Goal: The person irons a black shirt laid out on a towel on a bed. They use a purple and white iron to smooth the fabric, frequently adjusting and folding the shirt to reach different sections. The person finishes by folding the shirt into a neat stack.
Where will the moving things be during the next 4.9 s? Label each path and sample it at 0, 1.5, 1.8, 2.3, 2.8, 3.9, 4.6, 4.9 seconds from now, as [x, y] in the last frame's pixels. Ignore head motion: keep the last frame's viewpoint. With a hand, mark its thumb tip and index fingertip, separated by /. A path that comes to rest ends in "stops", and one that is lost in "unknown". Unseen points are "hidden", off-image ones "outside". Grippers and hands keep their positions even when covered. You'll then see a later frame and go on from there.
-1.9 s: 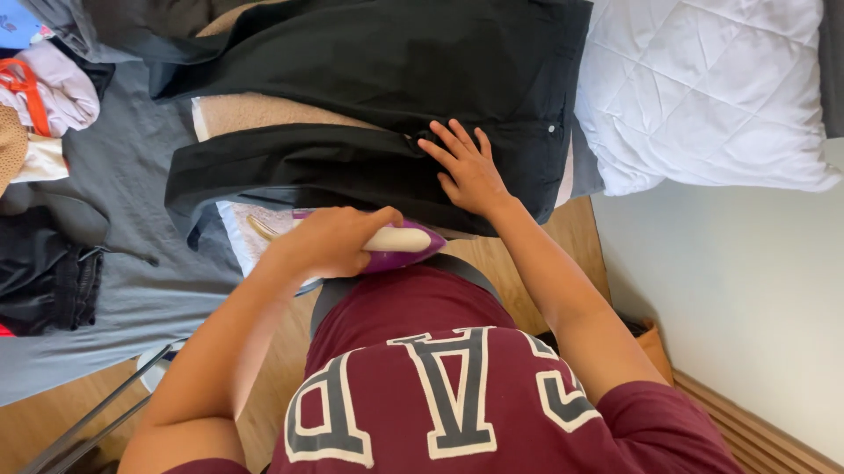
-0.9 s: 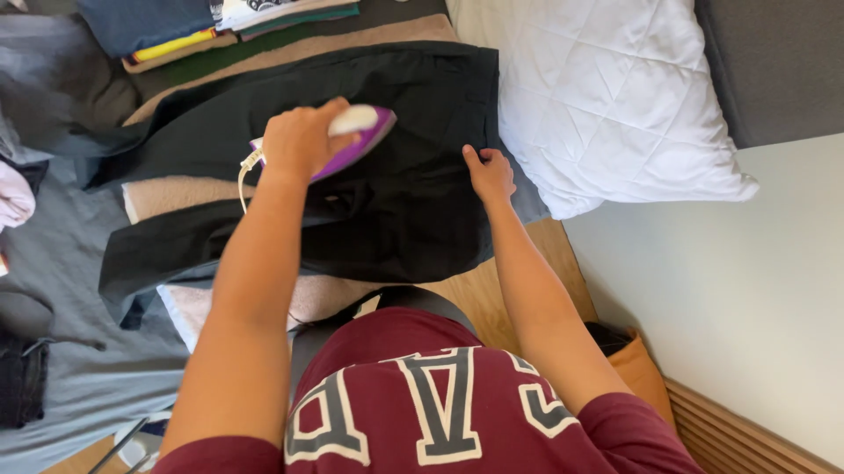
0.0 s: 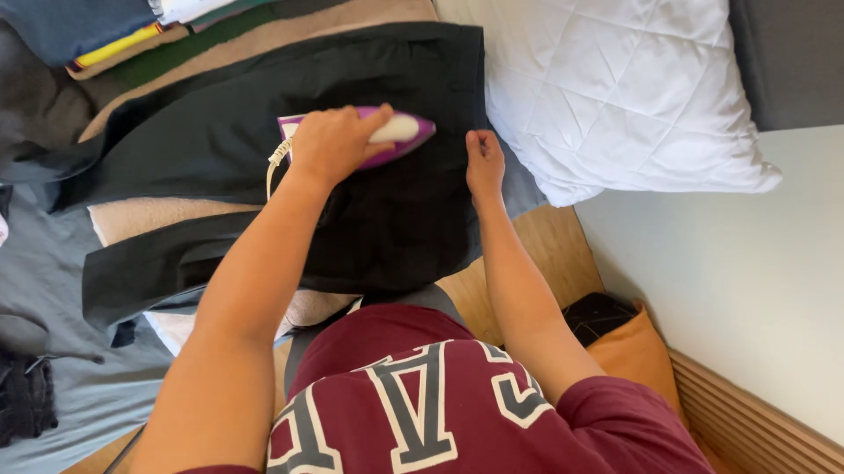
purple and white iron: [363, 138] [300, 93] [322, 68] [317, 47] [309, 78] [313, 65] [160, 146] [98, 194]
black trousers: [336, 184] [318, 170] [327, 161] [331, 160] [324, 156] [324, 153] [302, 156] [302, 156]
left hand: [386, 144]/[385, 112] [325, 82]/[303, 52] [347, 58]/[328, 23] [333, 19]/outside [327, 70]/[314, 30] [331, 53]/[325, 18] [176, 122]/[146, 103] [97, 171]/[52, 158]
right hand: [473, 133]/[470, 138] [471, 45]/[470, 43] [475, 42]/[472, 36] [457, 44]/[459, 47] [414, 36]/[413, 19] [423, 39]/[437, 29] [348, 125]/[342, 99] [295, 183]/[284, 148]

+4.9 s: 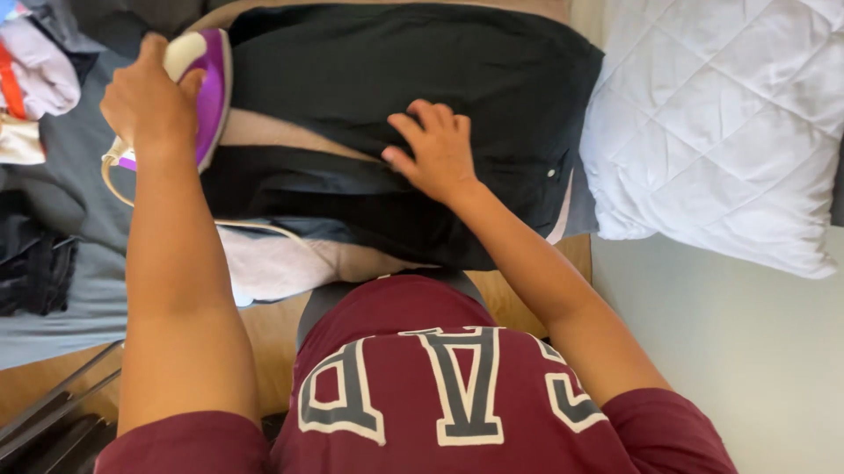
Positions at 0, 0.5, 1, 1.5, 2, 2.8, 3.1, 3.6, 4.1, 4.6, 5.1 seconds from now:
purple and white iron: [187, 100] [137, 79] [171, 59] [152, 73] [362, 106] [355, 101] [271, 109] [382, 95] [212, 98] [120, 43] [205, 48]
black trousers: [389, 125] [373, 124] [389, 118] [397, 127] [408, 146] [381, 158] [381, 158] [381, 158] [372, 143] [347, 126] [368, 123]
left hand: [194, 76]/[157, 48] [189, 91]/[183, 89] [218, 92]/[212, 98] [193, 77]/[202, 63] [377, 103]/[382, 72] [384, 102]/[384, 72] [295, 102]/[286, 61] [408, 88]/[406, 59] [219, 71]/[188, 46] [112, 7]/outside [208, 21]/outside
right hand: [391, 153]/[396, 115] [422, 147]/[392, 118] [471, 179]/[456, 153] [492, 70]/[491, 43] [492, 60]/[493, 47] [426, 151]/[457, 94] [430, 141]/[479, 83] [434, 137]/[482, 74] [426, 68]/[446, 43] [423, 48]/[431, 49] [334, 134]/[333, 88]

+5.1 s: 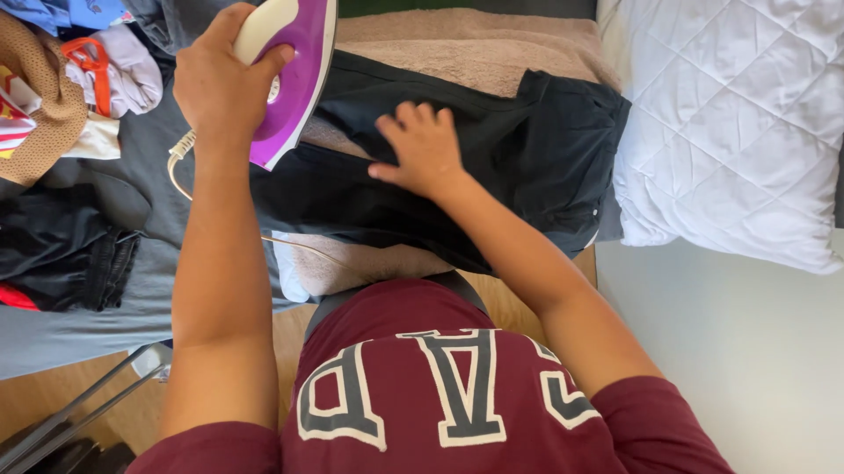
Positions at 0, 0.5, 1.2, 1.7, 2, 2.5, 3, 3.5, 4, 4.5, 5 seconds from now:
purple and white iron: [280, 82] [286, 102] [341, 148] [376, 148] [379, 152] [263, 144] [302, 141] [353, 141] [250, 138] [220, 156] [212, 168]
black trousers: [442, 158] [427, 170] [422, 182] [422, 182] [422, 182] [422, 182] [422, 182] [422, 182] [422, 182] [395, 159] [387, 141]
left hand: [285, 55]/[250, 12] [307, 94]/[283, 46] [357, 150]/[364, 118] [393, 157]/[414, 134] [400, 159]/[418, 133] [272, 126]/[250, 104] [316, 138]/[314, 106] [371, 143]/[370, 108] [249, 119]/[225, 105] [205, 145]/[169, 128] [269, 99]/[252, 94]
right hand: [386, 160]/[390, 116] [461, 199]/[445, 172] [432, 203]/[472, 151] [428, 204]/[473, 150] [428, 204]/[473, 148] [432, 207]/[463, 146] [432, 206]/[463, 145] [433, 207]/[462, 147] [435, 173]/[454, 133] [445, 94]/[449, 67] [426, 69]/[420, 64]

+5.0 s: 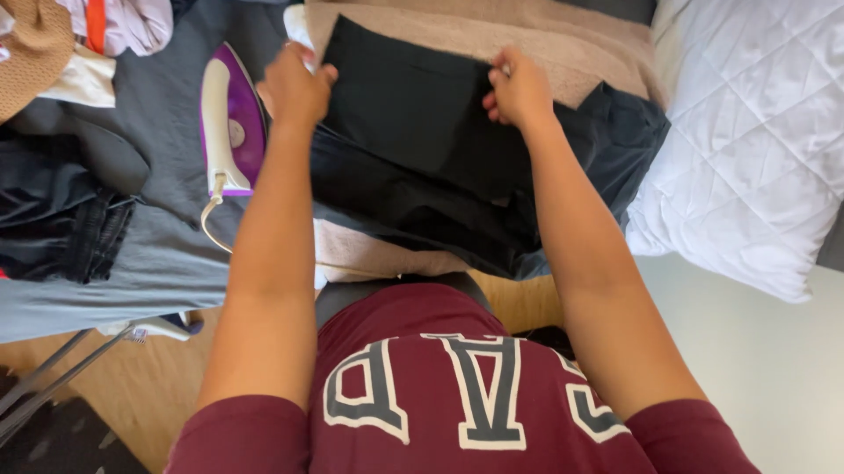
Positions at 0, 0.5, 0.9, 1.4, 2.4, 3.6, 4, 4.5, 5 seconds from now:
black trousers: [455, 145] [445, 138] [443, 125] [461, 133] [504, 147] [498, 93] [503, 90] [474, 106] [467, 123]
left hand: [323, 70]/[307, 62] [344, 103]/[308, 98] [221, 23]/[206, 19] [304, 200]/[318, 170] [301, 107]/[311, 101] outside [498, 193]/[501, 180] [501, 192]/[485, 180] [470, 215]/[458, 210]
right hand: [498, 74]/[492, 67] [465, 35]/[465, 26] [448, 9]/[440, 15] [438, 217]/[451, 200] [566, 254]/[565, 246] [672, 118]/[669, 98] [603, 144]/[609, 117] [573, 206]/[559, 218] [596, 200]/[594, 210]

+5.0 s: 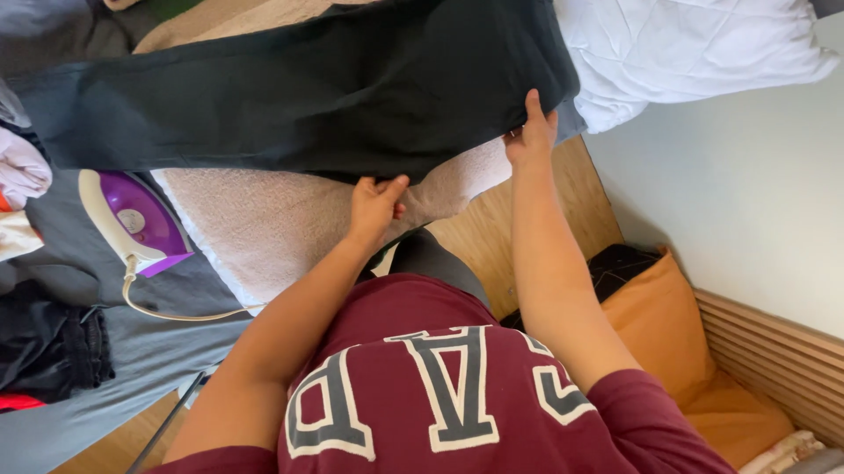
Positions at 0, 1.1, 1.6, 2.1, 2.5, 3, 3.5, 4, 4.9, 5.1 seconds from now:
black trousers: [336, 99] [371, 91] [348, 108] [371, 114] [351, 105] [322, 102] [311, 86] [301, 92] [342, 118] [335, 102]
left hand: [402, 180]/[393, 180] [352, 173]/[364, 161] [426, 127]/[431, 100] [425, 116]/[423, 66] [197, 130]/[178, 114] [165, 161]/[181, 175] [184, 154]/[192, 173] [263, 153]/[279, 163] [392, 169]/[401, 175] [269, 166]/[296, 175]
right hand: [535, 86]/[543, 97] [435, 174]/[442, 166] [437, 190]/[446, 178] [442, 209]/[443, 188] [456, 177]/[451, 173] [398, 179]/[347, 156] [370, 151]/[330, 148] [361, 143]/[361, 122] [443, 50]/[440, 2] [368, 154]/[351, 109]

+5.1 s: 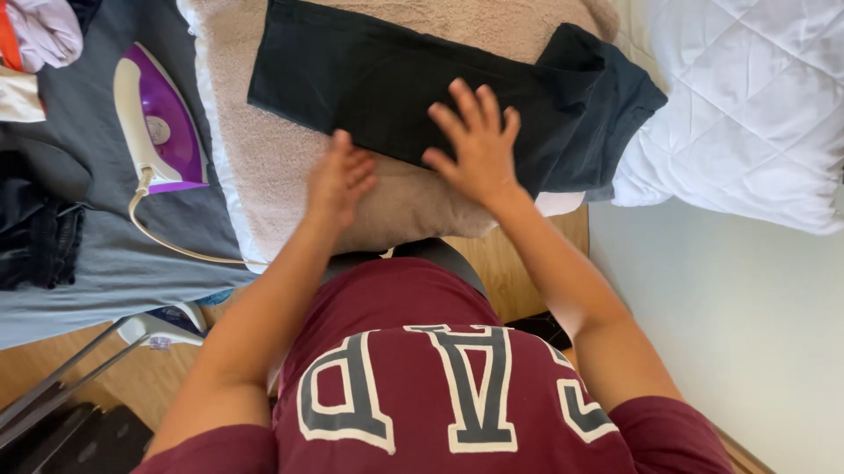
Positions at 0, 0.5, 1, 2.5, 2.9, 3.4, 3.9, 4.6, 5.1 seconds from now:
purple and white iron: [158, 125] [158, 125] [158, 125] [184, 67] [372, 92] [339, 103] [363, 103] [405, 63] [359, 62]
black trousers: [455, 105] [455, 105] [467, 95] [485, 106] stops
left hand: [340, 132]/[351, 148] [228, 95]/[226, 104] [323, 75]/[300, 89] [195, 83]/[153, 37] [367, 109]/[378, 69] [355, 105]/[351, 72] [371, 113]/[376, 80] [427, 77]/[421, 41] [377, 57]/[355, 31]
right hand: [432, 155]/[437, 109] [392, 165]/[389, 122] [377, 126]/[375, 91] [393, 140]/[399, 98] [441, 169]/[455, 131] [437, 182]/[441, 139] [438, 183]/[466, 141] [435, 186]/[471, 147] [438, 187]/[459, 145]

